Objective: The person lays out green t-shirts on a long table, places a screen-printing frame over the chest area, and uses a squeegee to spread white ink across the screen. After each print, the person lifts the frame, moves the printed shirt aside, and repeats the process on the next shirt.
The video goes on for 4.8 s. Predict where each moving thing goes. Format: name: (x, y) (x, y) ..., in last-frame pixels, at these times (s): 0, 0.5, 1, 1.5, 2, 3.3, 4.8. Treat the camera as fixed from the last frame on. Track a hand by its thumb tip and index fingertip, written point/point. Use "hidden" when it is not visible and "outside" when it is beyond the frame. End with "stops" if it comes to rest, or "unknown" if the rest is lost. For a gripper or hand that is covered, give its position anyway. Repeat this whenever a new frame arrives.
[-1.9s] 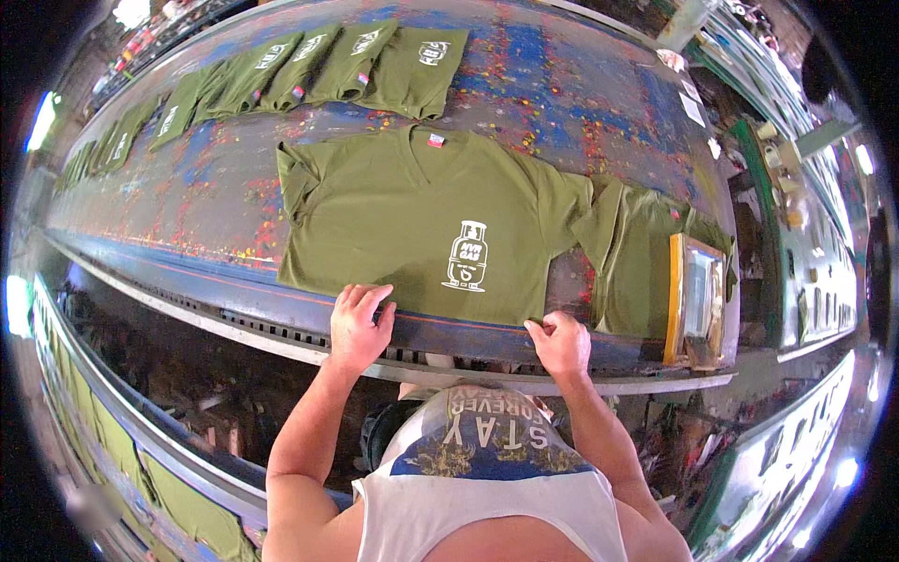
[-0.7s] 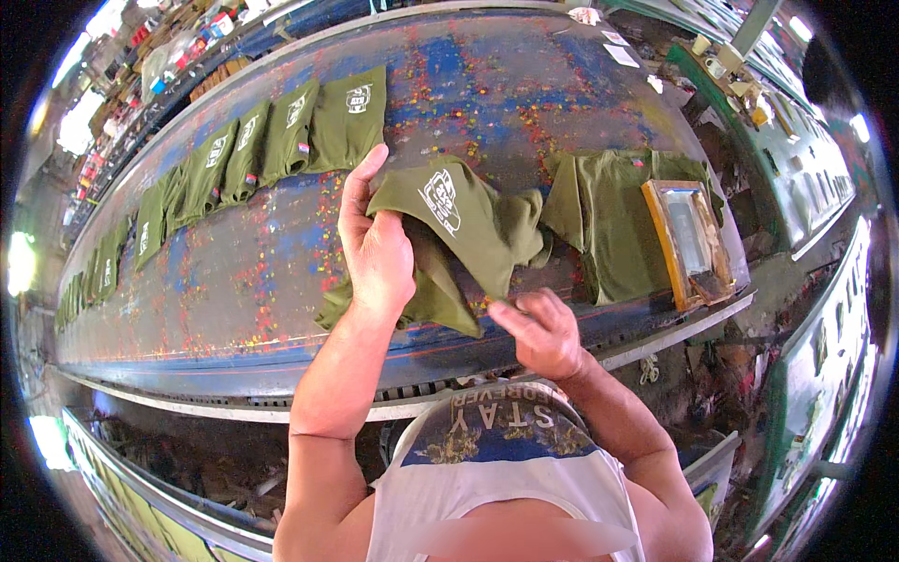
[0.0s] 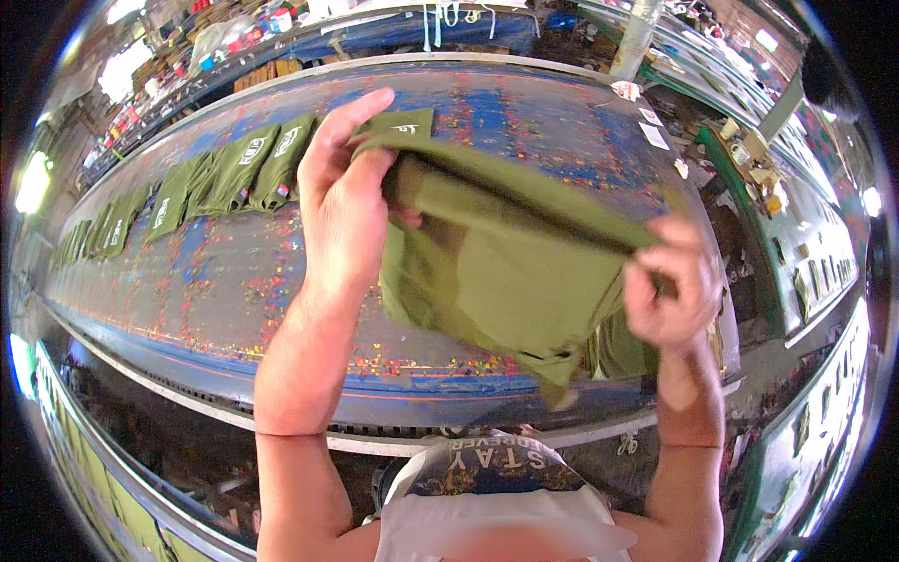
green t-shirt: (506, 253) (497, 107) (490, 165) stops
small squeegee: (700, 372) (700, 372) (700, 372) (700, 372) (700, 372) (679, 303) (692, 369)
left hand: (377, 146)/(386, 95) (415, 65)/(410, 45) (447, 249)/(434, 227) (586, 356)/(634, 375) (500, 394)/(513, 387) (658, 360)/(657, 341) (659, 353)/(662, 334)
right hand: (622, 258)/(639, 250) (575, 82)/(581, 77) (505, 250)/(505, 247) (373, 544)/(360, 527) (470, 518)/(464, 504) (701, 303)/(693, 295) (710, 376)/(701, 365)

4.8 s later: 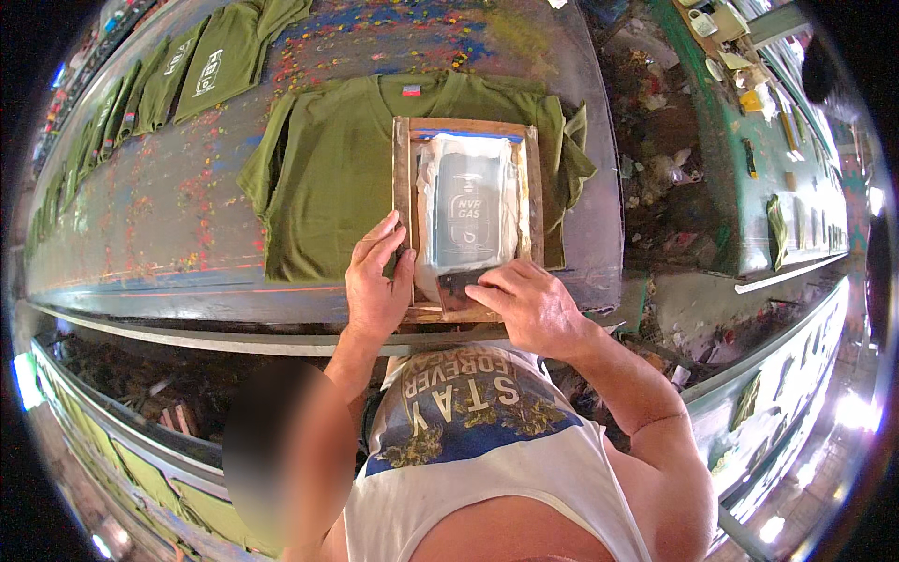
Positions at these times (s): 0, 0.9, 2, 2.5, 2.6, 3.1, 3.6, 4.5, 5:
wooden screen-printing frame: (468, 218) (467, 218) (420, 138) (281, 268) (263, 314) (200, 407) outside (503, 522) (476, 538)
small squeegee: (465, 289) (466, 282) (460, 295) (448, 365) (447, 376) (322, 332) (351, 482) (509, 473) (486, 482)
left hand: (403, 254)/(402, 226) (410, 252)/(395, 216) (352, 273)/(330, 259) (330, 412)/(288, 424) (332, 441)/(292, 456) (283, 452)/(264, 466) (382, 541)/(381, 559) (529, 488)/(527, 502) (505, 502)/(505, 523)
right hand: (498, 311)/(473, 289) (497, 304)/(472, 283) (556, 196)/(536, 139) (464, 231)/(392, 140) (443, 238)/(355, 161) (210, 219)/(175, 222) (222, 472)/(213, 477) (437, 505)/(429, 513) (399, 509)/(387, 516)

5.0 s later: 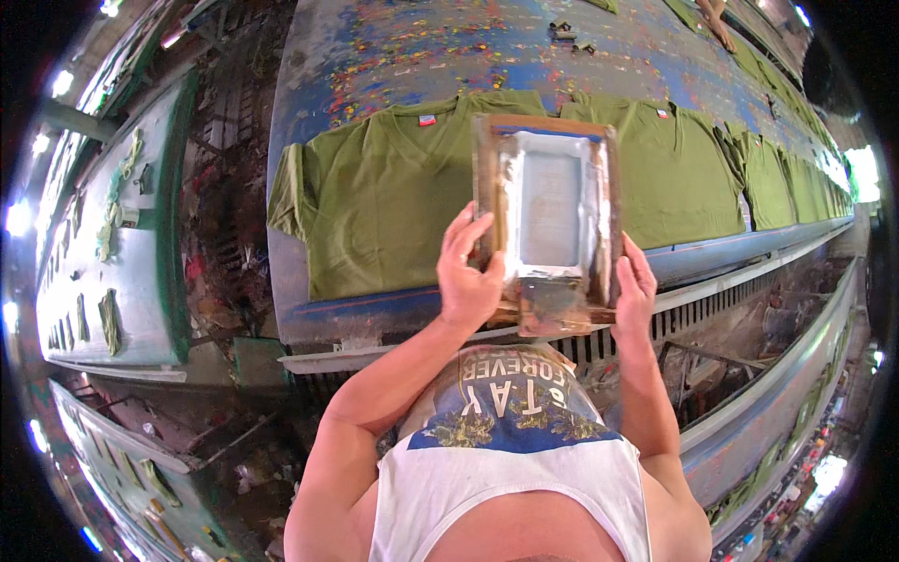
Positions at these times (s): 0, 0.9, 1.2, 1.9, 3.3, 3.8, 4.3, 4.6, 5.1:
wooden screen-printing frame: (546, 221) (485, 226) (481, 224) (481, 226) (482, 229) (485, 230) (488, 228) (486, 225) (504, 231)
small squeegee: (552, 306) (504, 302) (502, 302) (502, 303) (505, 296) (481, 188) (483, 221) (494, 296) (498, 297)
left hand: (495, 254)/(489, 222) (439, 266)/(437, 255) (436, 266)/(434, 258) (438, 264)/(435, 260) (429, 256)/(412, 228) (434, 252)/(406, 219) (437, 253)/(407, 221) (433, 248)/(406, 215) (744, 450)/(756, 408)
right hand: (620, 257)/(619, 233) (556, 252)/(557, 227) (556, 251)/(554, 226) (555, 253)/(555, 228) (525, 323)/(506, 299) (511, 203)/(485, 185) (514, 235)/(485, 222) (515, 315)/(492, 299) (388, 396)/(377, 388)

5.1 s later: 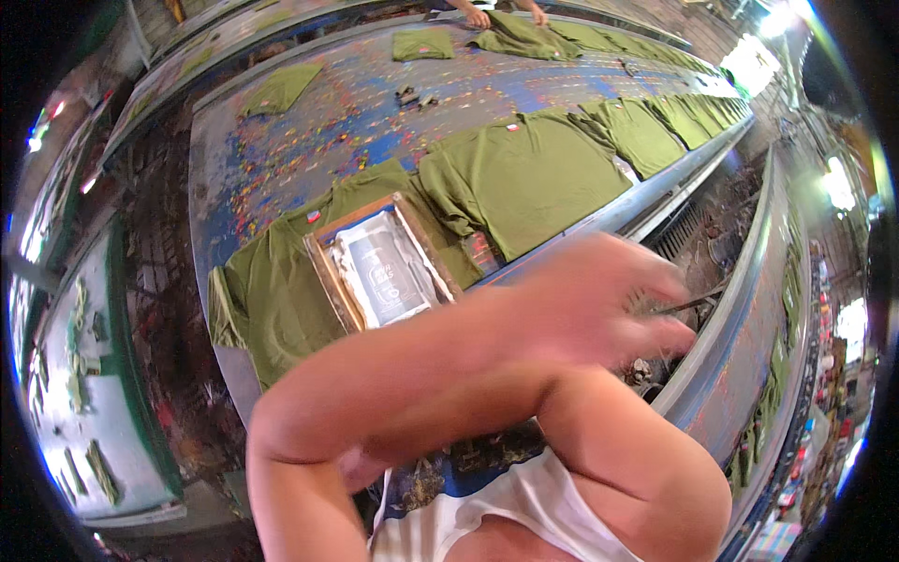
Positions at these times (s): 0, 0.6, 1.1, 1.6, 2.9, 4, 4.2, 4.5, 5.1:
small squeegee: (412, 336) (415, 335) (411, 339) (379, 262) (399, 314) (408, 331) (400, 304) (362, 230) (413, 340)
left hand: (673, 341)/(669, 304) (649, 491)/(670, 430) (350, 310)/(341, 287) (341, 323)/(339, 304) (341, 320)/(330, 308) (350, 318)/(328, 299) stops
right hand: (360, 457)/(348, 453) (371, 428)/(344, 417) (438, 347)/(411, 331) (401, 254)/(378, 256) (426, 308)/(397, 307) (441, 320)/(410, 321) (427, 285)/(401, 288) (389, 224)/(365, 225) (443, 347)/(415, 340)

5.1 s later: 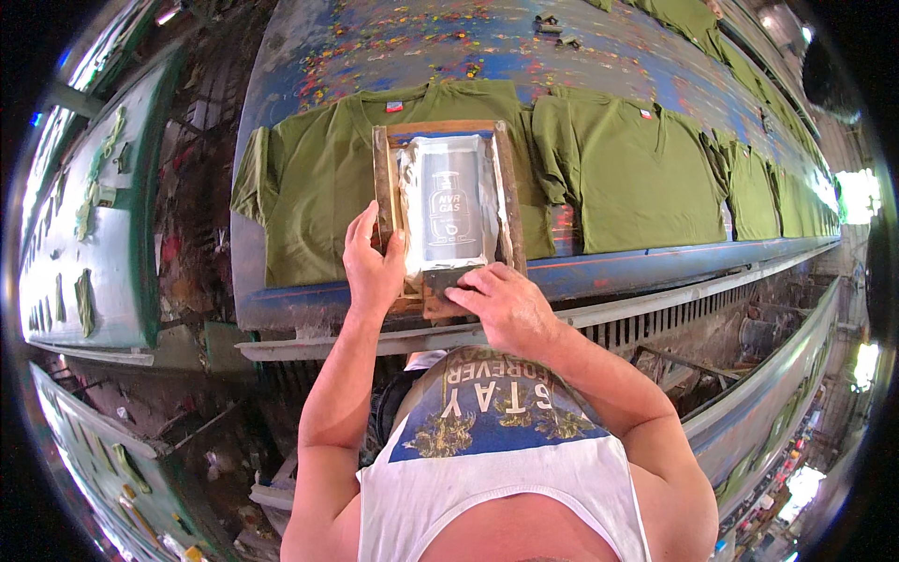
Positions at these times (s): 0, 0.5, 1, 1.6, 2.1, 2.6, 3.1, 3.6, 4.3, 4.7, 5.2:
wooden screen-printing frame: (448, 216) (447, 212) (483, 195) (672, 213) (676, 210) (663, 211) (659, 210) (657, 211) (651, 208) (659, 208) (667, 211)
small squeegee: (451, 291) (458, 301) (498, 297) (677, 278) (685, 272) (675, 274) (672, 272) (671, 273) (686, 268) (686, 249) (679, 253)
left hand: (392, 235)/(373, 204) (394, 250)/(395, 225) (429, 241)/(425, 215) (660, 233)/(667, 217) (668, 232)/(674, 220) (655, 232)/(659, 224) (648, 231)/(650, 227) (646, 231)/(647, 229) (644, 222)/(634, 198) (650, 220)/(650, 199) (649, 216)/(651, 200)
right hand: (478, 311)/(453, 291) (525, 251)/(535, 216) (572, 237)/(565, 211) (715, 245)/(710, 230) (717, 240)/(713, 225) (708, 241)/(707, 223) (706, 241)/(706, 222) (705, 242)/(704, 222) (707, 277)/(709, 257) (709, 259)/(702, 246) (699, 271)/(695, 249)

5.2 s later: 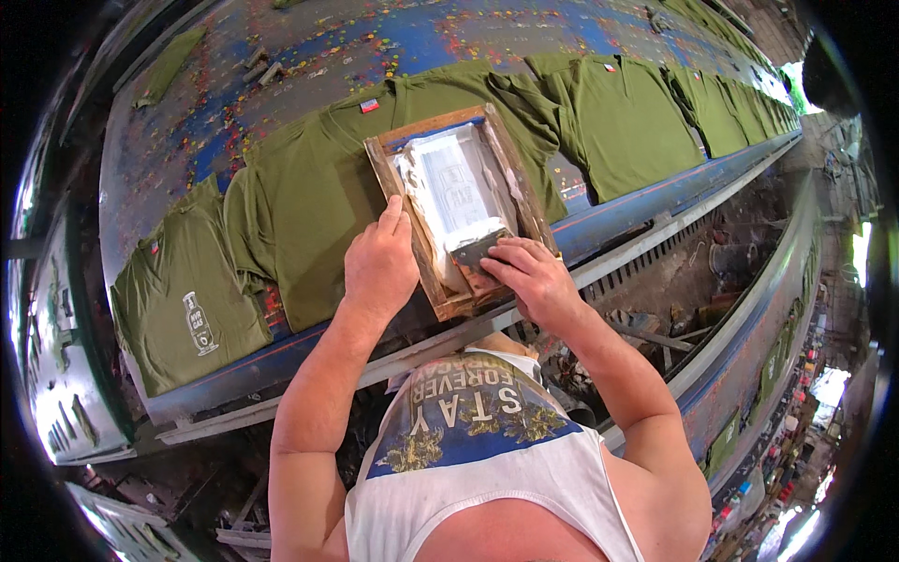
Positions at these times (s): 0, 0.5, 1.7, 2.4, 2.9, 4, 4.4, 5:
small squeegee: (482, 263) (435, 155) (480, 275) (493, 279) (493, 279) (493, 279) (493, 279) hidden
green t-shirt: (187, 298) (187, 298) (187, 298) (187, 298) (185, 304) (166, 303) (126, 318) (151, 235)
left hand: (400, 241)/(402, 216) (398, 244)/(398, 222) (396, 278)/(390, 236) (250, 396)/(243, 385) (203, 389)/(194, 381) (100, 312)/(80, 283) (50, 347)/(36, 329) (47, 252)/(49, 237)
right hand: (515, 281)/(488, 259) (472, 156)/(449, 145) (446, 314)/(430, 300) (310, 392)/(301, 392) (295, 346)/(279, 333) (203, 382)/(200, 360) (166, 394)/(167, 389) (90, 171)/(82, 155)

